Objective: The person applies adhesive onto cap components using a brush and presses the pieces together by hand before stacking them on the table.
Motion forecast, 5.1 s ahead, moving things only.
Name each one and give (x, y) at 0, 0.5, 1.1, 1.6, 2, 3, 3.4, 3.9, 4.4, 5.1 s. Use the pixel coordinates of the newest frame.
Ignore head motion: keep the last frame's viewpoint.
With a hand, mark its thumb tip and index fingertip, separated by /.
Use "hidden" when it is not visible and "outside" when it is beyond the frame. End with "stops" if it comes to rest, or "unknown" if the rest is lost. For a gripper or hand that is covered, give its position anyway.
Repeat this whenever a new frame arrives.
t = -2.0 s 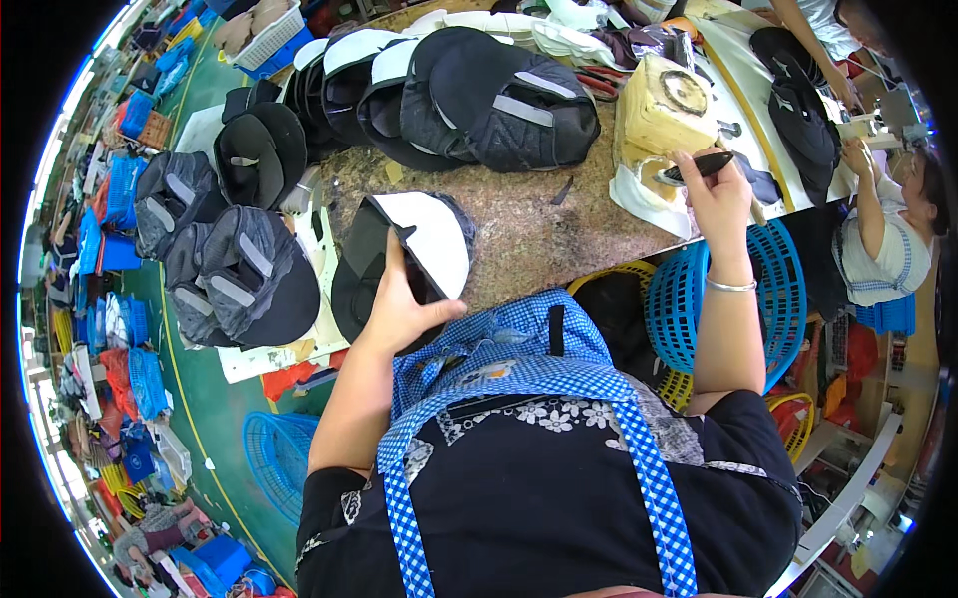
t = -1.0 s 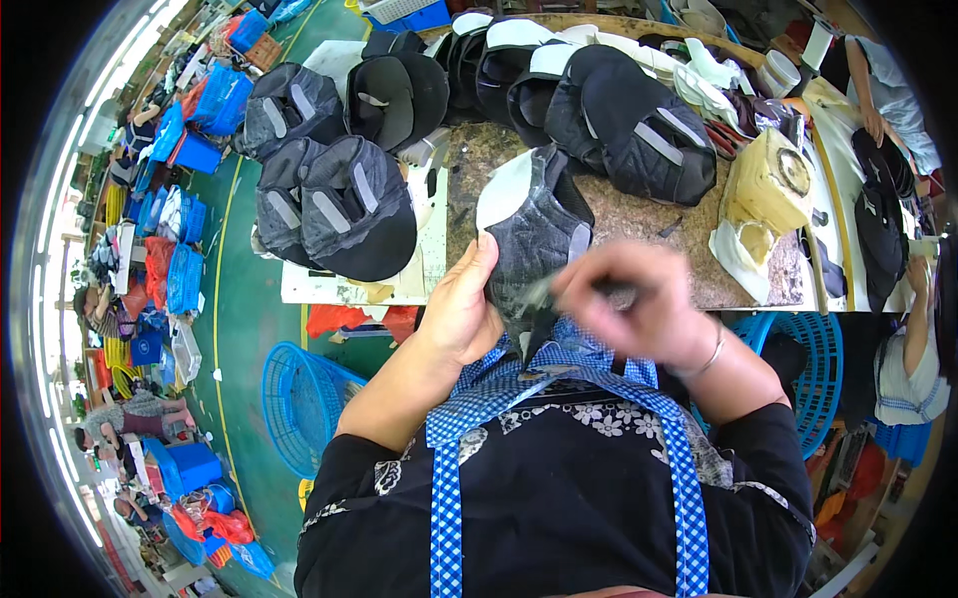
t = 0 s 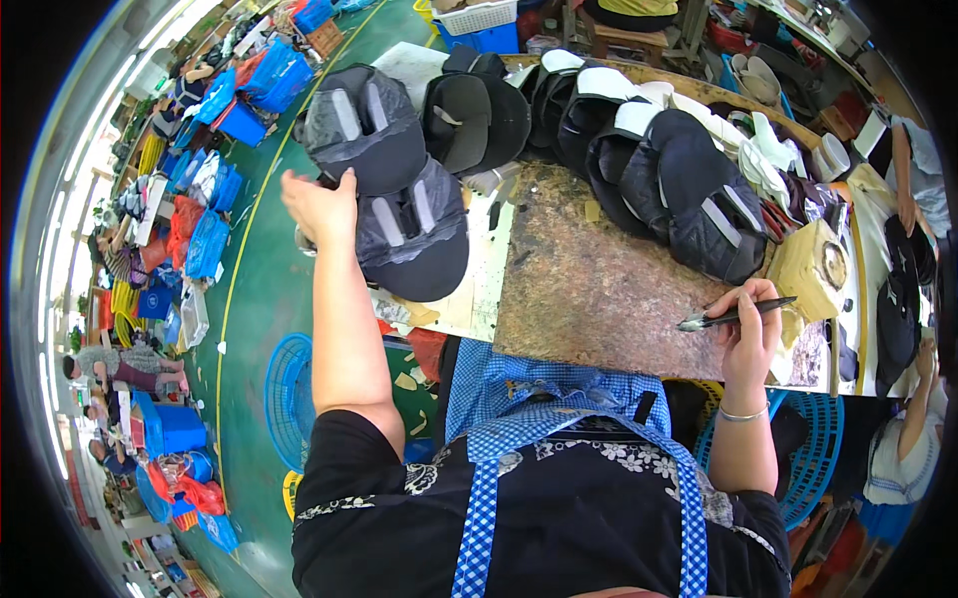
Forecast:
black-handled glue brush: (737, 314) (755, 343) (766, 359) (817, 329) (806, 313) (721, 311) (675, 309) (633, 378) (801, 328) (655, 356)
black cap piece with grey strips and white panel: (364, 130) (444, 173) stops
black cap piece with grey strips and white panel: (476, 120) (491, 135) (477, 135) (583, 265) (602, 301) (589, 360) (592, 348) (579, 338) (569, 277) (596, 271)
left hand: (350, 166)/(306, 164) (496, 68)/(488, 87) (441, 97)/(433, 95) (562, 309)/(553, 302) (592, 406)/(613, 393) (554, 369)/(531, 365) (552, 366)/(542, 360) (540, 334)/(548, 309) (564, 321)/(569, 299) (589, 286)/(606, 289)
right hand: (747, 294)/(744, 292) (766, 324)/(765, 324) (780, 339)/(776, 342) (827, 323)/(825, 323) (792, 301)/(805, 310) (566, 314)/(589, 298) (668, 307)/(674, 314) (627, 375)/(631, 366) (799, 313)/(802, 322) (638, 366)/(645, 355)

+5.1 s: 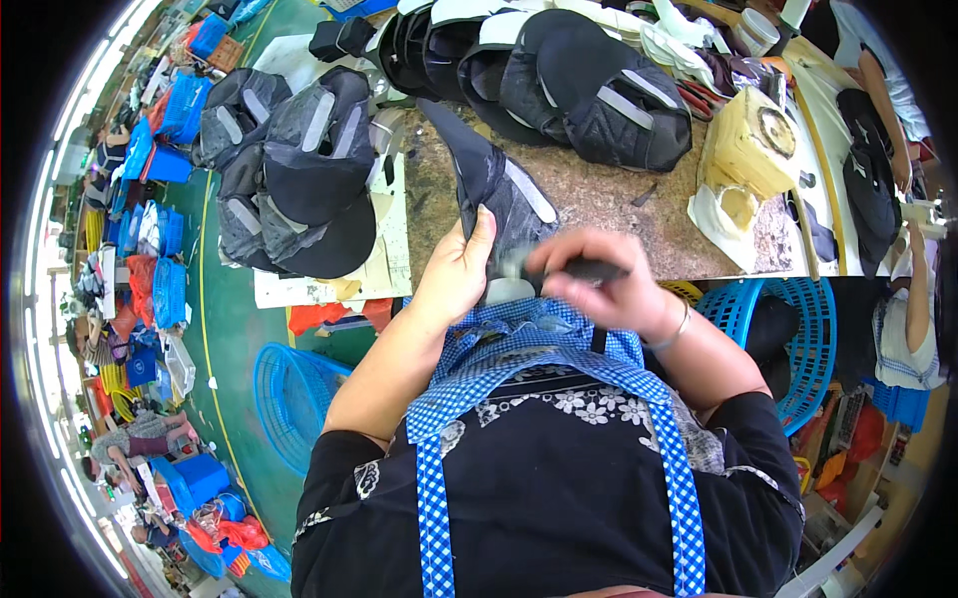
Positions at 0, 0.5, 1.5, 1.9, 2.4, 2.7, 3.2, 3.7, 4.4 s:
black-handled glue brush: (569, 268) (729, 221) (626, 267) (623, 189) (737, 221) (781, 210) (593, 281) (582, 265) (700, 220)
black cap piece with grey strips and white panel: (494, 194) (513, 172) (492, 231) (505, 230) (492, 206) (488, 205) (511, 217) (496, 243) (310, 81)
left hand: (484, 211)/(513, 210) (529, 315)/(529, 207) (508, 221)/(523, 214) (503, 212)/(522, 202) (523, 244)/(498, 193) (540, 252)/(527, 223) (471, 212)/(522, 194) (456, 230)/(506, 203) (295, 87)/(295, 86)
right hand: (552, 283)/(557, 268) (744, 208)/(725, 217) (606, 274)/(618, 261) (617, 194)/(622, 195) (729, 212)/(720, 217) (774, 191)/(776, 200) (578, 273)/(582, 255) (579, 253)/(583, 249) (664, 195)/(677, 188)

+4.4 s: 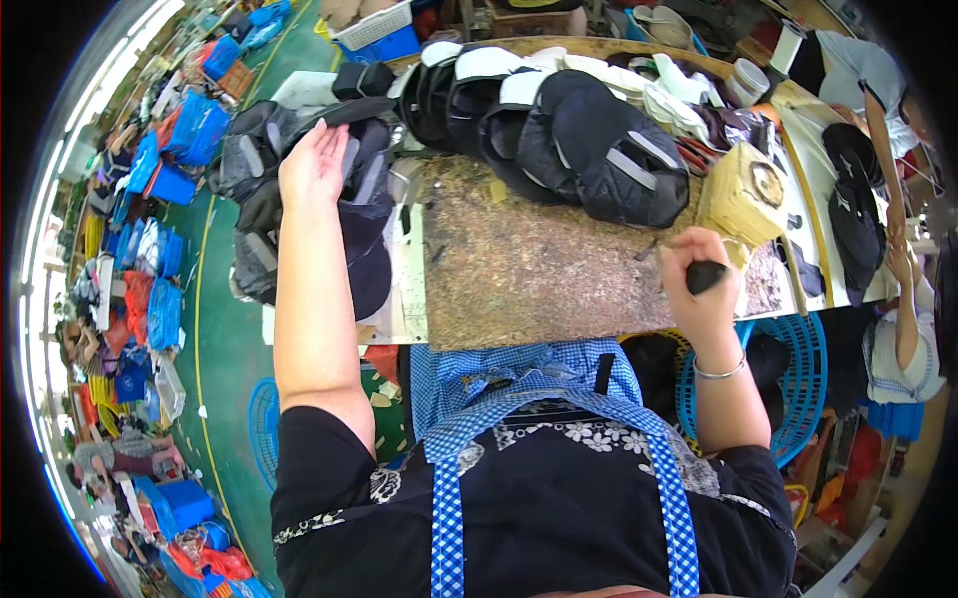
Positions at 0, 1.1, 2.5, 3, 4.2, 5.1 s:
black-handled glue brush: (702, 275) (788, 261) (612, 264) (765, 236) (597, 335) (681, 295)
black cap piece with grey strips and white panel: (618, 154) (565, 302) (560, 308) (529, 330) (506, 254) (582, 245)
left hand: (324, 123)/(322, 122) (496, 377)/(513, 359) (525, 327)/(484, 297) (486, 324)/(492, 296) (490, 260)/(510, 238) (585, 314)/(585, 288)
right hand: (671, 253)/(682, 247) (776, 246)/(783, 254) (593, 278)/(605, 277) (764, 222)/(764, 229) (601, 335)/(609, 324) (639, 303)/(653, 293)

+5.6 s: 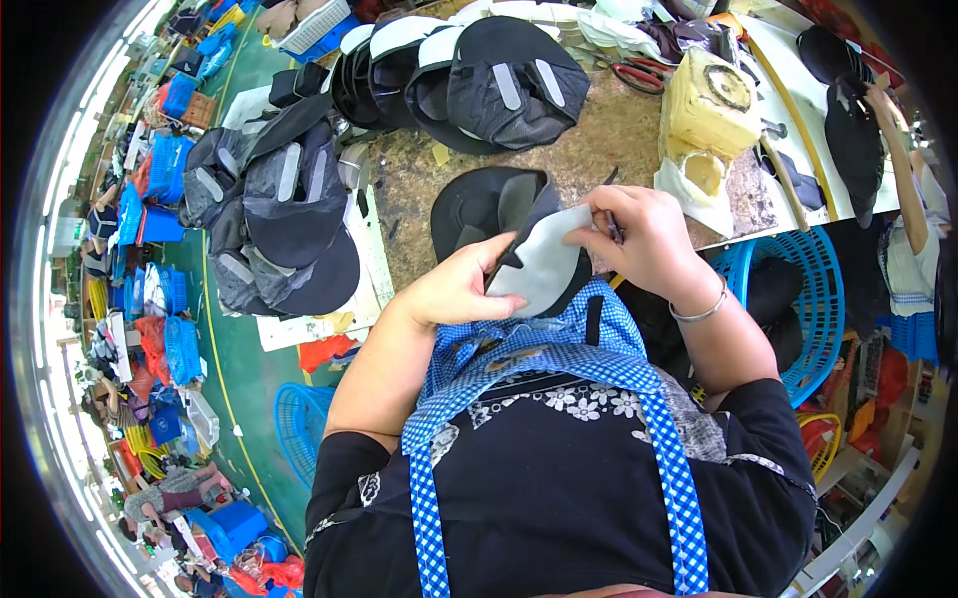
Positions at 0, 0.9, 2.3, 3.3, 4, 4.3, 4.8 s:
black-handled glue brush: (611, 224) (615, 149) (561, 269) (669, 190) (520, 273) (637, 204) (672, 231)
black cap piece with grey strips and white panel: (512, 242) (474, 262) (408, 233) (480, 232) (464, 235) (337, 175) (333, 184)
left hand: (522, 305)/(543, 261) (461, 323)/(477, 245) (431, 243)/(361, 185) (471, 265)/(489, 234) (388, 217)/(439, 183) (260, 185)/(279, 181) (508, 135)/(512, 126)
right hand: (578, 240)/(594, 218) (566, 163)/(602, 152) (542, 278)/(559, 254) (685, 184)/(679, 173) (513, 275)/(533, 246) (629, 169)/(629, 184) (665, 195)/(662, 209)

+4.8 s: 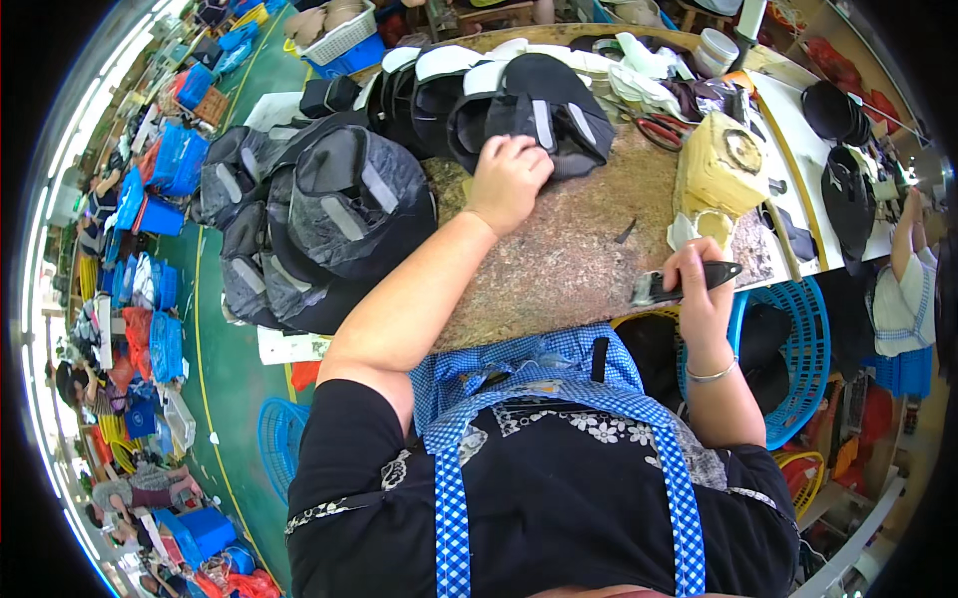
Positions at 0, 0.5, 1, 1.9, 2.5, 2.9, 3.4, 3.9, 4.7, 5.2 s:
black-handled glue brush: (689, 280) (667, 263) (629, 262) (562, 260) (641, 246) (611, 265) (748, 210) (738, 236) (652, 287) (769, 224)
black cap piece with grey strips and white panel: (551, 120) (558, 292) (546, 300) (545, 307) (551, 304) (552, 306) (553, 305) (513, 261) (531, 232) (552, 260)
left hand: (542, 175)/(546, 167) (505, 357)/(507, 328) (467, 385)/(442, 385) (488, 332)/(506, 344) (492, 335)/(503, 348) (492, 337)/(506, 342) (497, 313)/(512, 295) (500, 276)/(523, 265) (532, 248)/(544, 228) (532, 285)/(538, 245)
right hand: (686, 247)/(681, 259) (641, 251)/(636, 227) (608, 262)/(602, 250) (547, 267)/(557, 261) (619, 265)/(638, 258) (595, 278)/(601, 280) (743, 192)/(744, 201) (739, 217)/(738, 224) (643, 288)/(647, 284) (757, 209)/(756, 217)

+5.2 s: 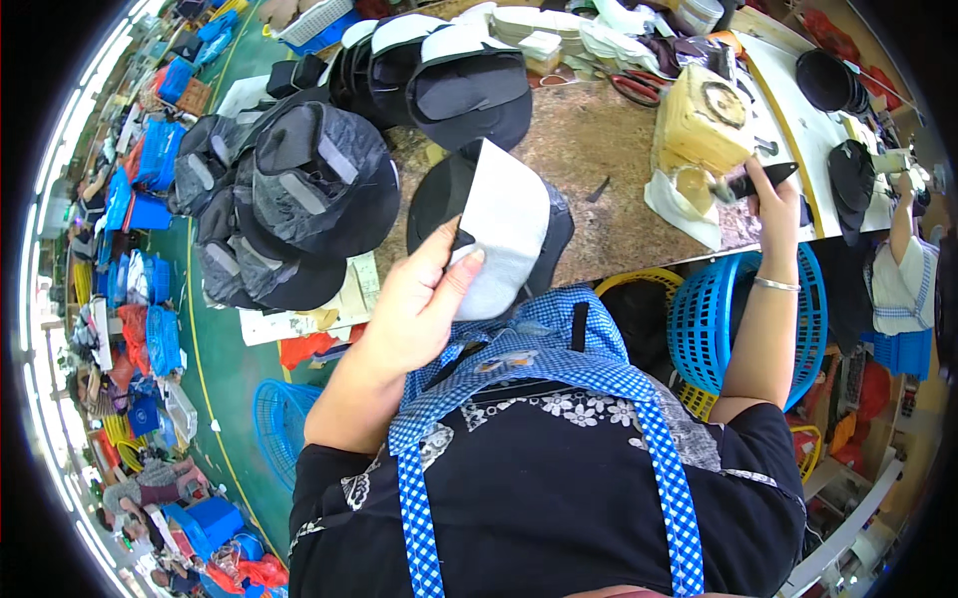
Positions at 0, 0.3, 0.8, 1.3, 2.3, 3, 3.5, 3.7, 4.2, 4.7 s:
black-handled glue brush: (751, 182) (618, 190) (585, 233) (541, 298) (690, 178) (532, 289) (675, 177) (678, 199) (656, 206) (702, 179)
black cap piece with grey strips and white panel: (491, 227) (492, 229) (469, 239) (461, 228) (480, 232) (472, 263) (253, 81) (237, 101) (235, 126) (235, 126)
black cap piece with grey strips and white panel: (469, 90) (469, 90) (469, 90) (469, 90) (469, 90) (469, 90) (469, 90) (469, 90) (470, 95) (465, 195)
left hand: (477, 255)/(485, 213) (480, 242)/(495, 207) (460, 235)/(480, 206) (449, 218)/(465, 194) (439, 256)/(462, 213) (419, 239)/(460, 211) (259, 106)/(249, 81) (227, 108)/(226, 104) (447, 62)/(414, 54) (425, 261)/(443, 224)
right hand: (737, 166)/(737, 176) (615, 199)/(614, 188) (560, 233)/(569, 226) (532, 298)/(544, 274) (703, 167)/(690, 160) (525, 281)/(537, 263) (676, 165)/(683, 160) (672, 186)/(681, 177) (654, 195)/(667, 195) (695, 172)/(705, 176)

